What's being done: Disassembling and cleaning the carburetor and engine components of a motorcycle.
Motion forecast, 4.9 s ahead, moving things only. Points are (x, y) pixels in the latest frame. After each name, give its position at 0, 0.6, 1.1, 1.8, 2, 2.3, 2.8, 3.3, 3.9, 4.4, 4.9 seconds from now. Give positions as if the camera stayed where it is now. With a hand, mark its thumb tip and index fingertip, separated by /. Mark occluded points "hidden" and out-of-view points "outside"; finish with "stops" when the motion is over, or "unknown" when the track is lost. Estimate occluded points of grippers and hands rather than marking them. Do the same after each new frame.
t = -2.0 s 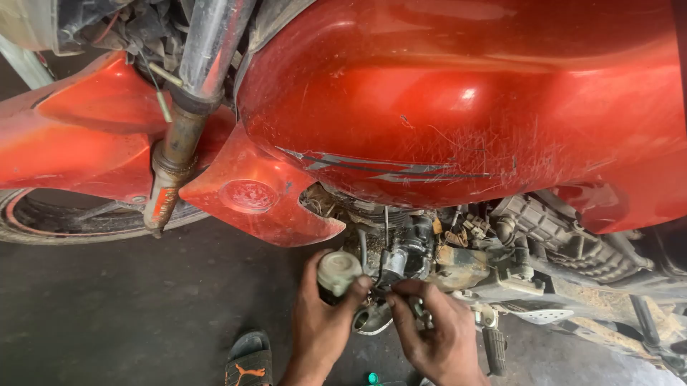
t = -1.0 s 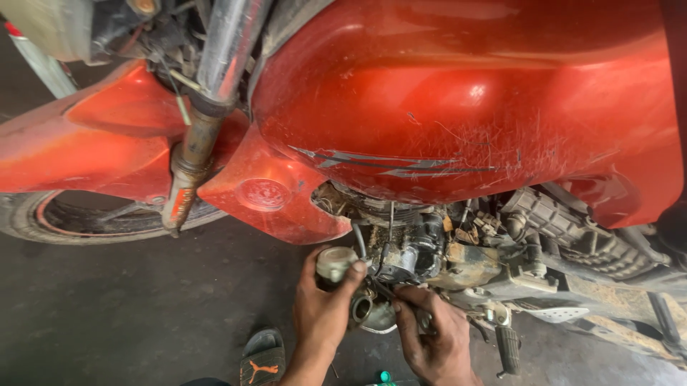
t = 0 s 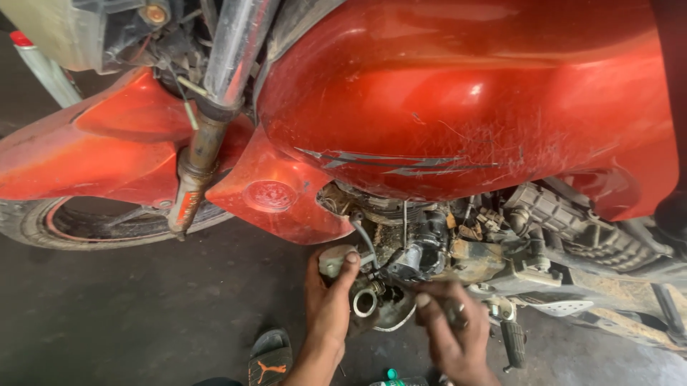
metal carburetor: (357, 285) (365, 274) (352, 285) (363, 290) (364, 290) (365, 288) (356, 286) (355, 285) (351, 282) (356, 281) (363, 283)
steel combination wrench: (413, 287) (421, 272) (401, 301) (401, 317) (402, 315) (400, 314) (412, 278) (396, 265) (391, 258) (390, 317) (413, 264)
left hand: (352, 254)/(336, 244) (387, 275)/(344, 236) (356, 257)/(337, 243) (342, 252)/(345, 256) (341, 254)/(345, 257) (341, 253)/(342, 259) (344, 254)/(337, 252) (347, 252)/(332, 249) (354, 254)/(334, 245) (341, 249)/(330, 246) (352, 248)/(343, 245)
right hand: (430, 295)/(421, 297) (421, 270)/(415, 277) (399, 303)/(392, 300) (394, 311)/(392, 306) (396, 308)/(393, 301) (396, 307)/(397, 303) (424, 283)/(418, 279) (397, 255)/(397, 260) (384, 252)/(388, 257) (378, 311)/(376, 302) (426, 249)/(417, 245)

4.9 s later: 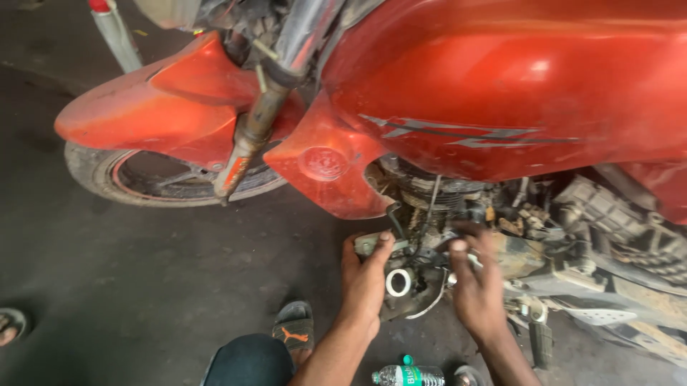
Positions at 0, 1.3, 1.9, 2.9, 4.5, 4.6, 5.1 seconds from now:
metal carburetor: (393, 271) (394, 276) (407, 270) (409, 262) (376, 272) (373, 268) (387, 268)
left hand: (387, 235)/(376, 233) (393, 241)/(390, 244) (403, 235)/(393, 230) (224, 247)/(234, 245) (263, 304)/(276, 293) (360, 259)/(355, 246) (399, 247)/(377, 230)
right hand: (461, 244)/(450, 240) (409, 266)/(409, 267) (432, 261)/(427, 261) (320, 361)/(309, 333) (474, 259)/(477, 239) (462, 259)/(464, 240) (456, 256)/(461, 239)

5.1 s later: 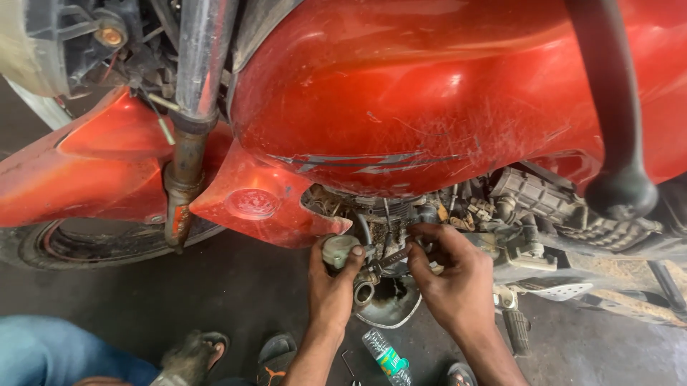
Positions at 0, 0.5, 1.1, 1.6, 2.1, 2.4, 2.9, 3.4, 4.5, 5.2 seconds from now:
metal carburetor: (353, 270) (350, 270) (341, 276) (353, 271) (348, 276) (353, 274) (349, 276) (355, 271) (354, 278) (351, 275)
steel combination wrench: (395, 257) (388, 260) (389, 283) (395, 270) (393, 288) (400, 274) (387, 292) (402, 273) (395, 284) (398, 279)
left hand: (360, 247)/(339, 232) (353, 245)/(332, 234) (330, 241)/(319, 239) (360, 246)/(338, 235) (336, 242)/(325, 236) (351, 244)/(334, 234) (347, 247)/(333, 237) (359, 247)/(340, 234) (338, 245)/(331, 245) (349, 243)/(327, 239)
right hand: (414, 247)/(417, 229) (403, 258)/(403, 243) (415, 308)/(399, 284) (403, 271)/(407, 253) (422, 315)/(415, 287) (415, 280)/(419, 269) (407, 307)/(409, 286) (414, 281)/(421, 264) (410, 302)/(401, 286) (412, 293)/(408, 276)

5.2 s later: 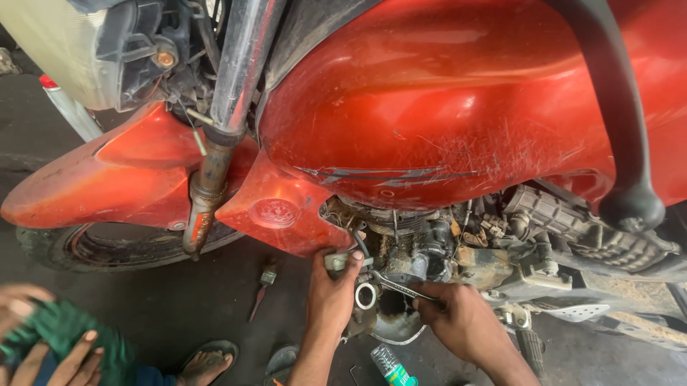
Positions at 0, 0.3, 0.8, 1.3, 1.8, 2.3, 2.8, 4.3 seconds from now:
metal carburetor: (360, 285) (357, 279) (357, 279) (358, 282) (352, 290) (353, 285) (348, 279) (438, 246)
steel combination wrench: (406, 291) (412, 285) (401, 270) (403, 268) (386, 304) (404, 282) (385, 269) hidden
left hand: (359, 253)/(337, 250) (363, 254)/(336, 246) (369, 262)/(349, 241) (370, 265)/(345, 244) (338, 254)/(330, 248) (356, 257)/(334, 245) (358, 257)/(333, 241) (458, 239)/(411, 222)
right hand: (419, 304)/(416, 288) (423, 296)/(419, 286) (409, 264)/(409, 266) (397, 269)/(401, 268) (395, 326)/(394, 298) (416, 278)/(420, 265) (387, 260)/(398, 228) (463, 245)/(414, 234)

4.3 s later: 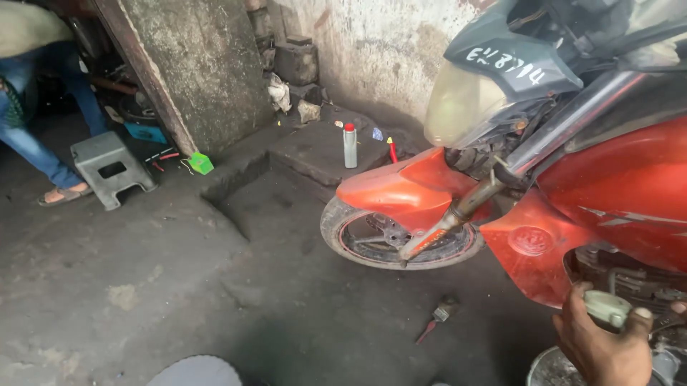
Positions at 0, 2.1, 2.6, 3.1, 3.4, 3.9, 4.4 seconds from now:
metal carburetor: (616, 322) hidden hidden (557, 370) (522, 353) (536, 347) (528, 346)
steel combination wrench: hidden hidden hidden hidden (631, 359) (605, 341) (601, 355)

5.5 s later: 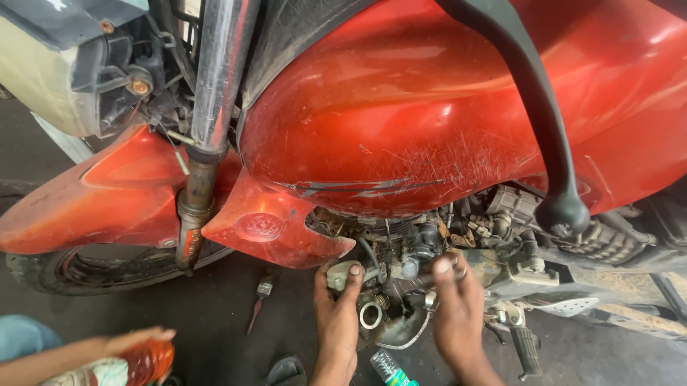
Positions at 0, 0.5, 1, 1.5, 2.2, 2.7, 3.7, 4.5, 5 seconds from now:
metal carburetor: (365, 300) (372, 292) (381, 295) (367, 303) stops
steel combination wrench: (424, 281) (406, 270) (414, 273) (400, 281) (403, 287) (403, 285) (410, 282) (402, 289) (404, 286)
left hand: (355, 268)/(340, 257) (360, 262)/(352, 251) (370, 263)/(361, 253) (364, 266)/(354, 254) (354, 267)/(355, 272) (357, 265)/(352, 266) (365, 264)/(360, 257) (360, 264)/(357, 263) (360, 265)/(355, 265)
right hand: (436, 266)/(427, 271) (385, 277)/(392, 284) (392, 285)/(399, 284) (384, 281)/(387, 285) (375, 287)/(378, 297) (378, 288)/(384, 293) (384, 286)/(388, 288) (380, 284)/(380, 293) (377, 288)/(383, 291)

